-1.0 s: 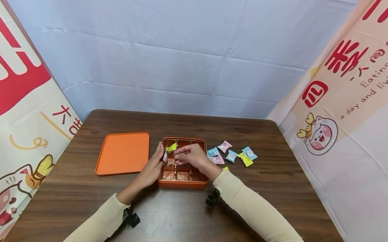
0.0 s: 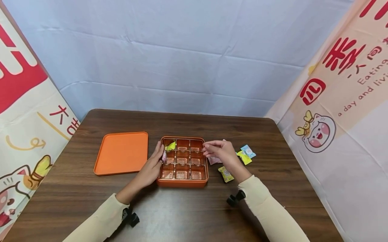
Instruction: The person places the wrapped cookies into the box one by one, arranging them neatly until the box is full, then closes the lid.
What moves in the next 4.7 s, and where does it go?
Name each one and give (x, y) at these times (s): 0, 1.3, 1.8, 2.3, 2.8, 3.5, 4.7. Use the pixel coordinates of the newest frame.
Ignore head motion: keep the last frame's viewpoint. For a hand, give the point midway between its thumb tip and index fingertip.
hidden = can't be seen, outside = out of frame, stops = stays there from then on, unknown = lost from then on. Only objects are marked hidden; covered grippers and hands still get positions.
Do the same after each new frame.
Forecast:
pink wrapped cookie: (214, 160) (214, 160) (214, 159) (214, 160) (214, 160) (215, 159) (208, 153)
right hand: (209, 145) (225, 154) (222, 157) (221, 158) (221, 156) (222, 156) (217, 151)

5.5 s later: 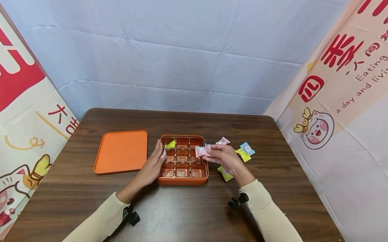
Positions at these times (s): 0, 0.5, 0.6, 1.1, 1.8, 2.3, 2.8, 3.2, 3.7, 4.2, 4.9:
pink wrapped cookie: (202, 151) (199, 152) (198, 152) (194, 153) (188, 154) (186, 154) (185, 154) (184, 155) (184, 155) (183, 155) (180, 155)
right hand: (213, 149) (209, 149) (209, 149) (204, 150) (198, 151) (195, 151) (193, 151) stops

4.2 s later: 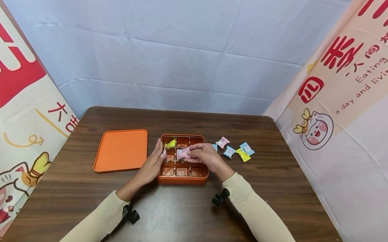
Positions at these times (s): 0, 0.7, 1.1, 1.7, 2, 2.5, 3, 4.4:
right hand: (192, 151) (192, 152) (192, 152) (187, 149) (180, 147) (173, 149) (175, 151) (201, 141)

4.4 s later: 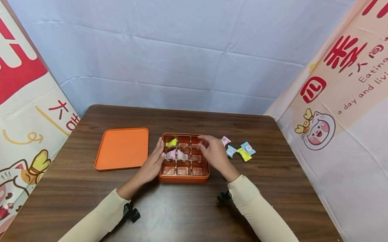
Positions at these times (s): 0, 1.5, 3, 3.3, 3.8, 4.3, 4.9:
right hand: (202, 140) (227, 137) (230, 140) (232, 138) (236, 139) (237, 139) (232, 144)

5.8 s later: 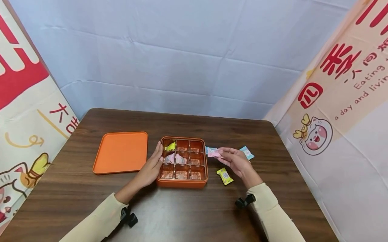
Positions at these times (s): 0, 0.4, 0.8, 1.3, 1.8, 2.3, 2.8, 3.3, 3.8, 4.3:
pink wrapped cookie: (215, 153) (211, 155) (209, 155) (204, 156) (202, 155) (200, 155) (198, 156) stops
right hand: (224, 151) (220, 152) (218, 152) (215, 153) (211, 152) (209, 151) (207, 152) stops

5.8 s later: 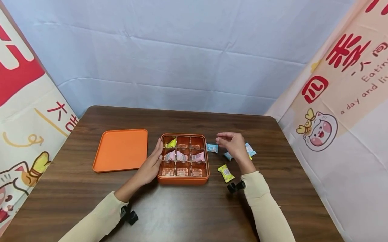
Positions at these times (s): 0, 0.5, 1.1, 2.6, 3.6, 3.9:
right hand: (221, 137) (221, 141) (217, 148) (216, 147) (218, 143) (219, 143)

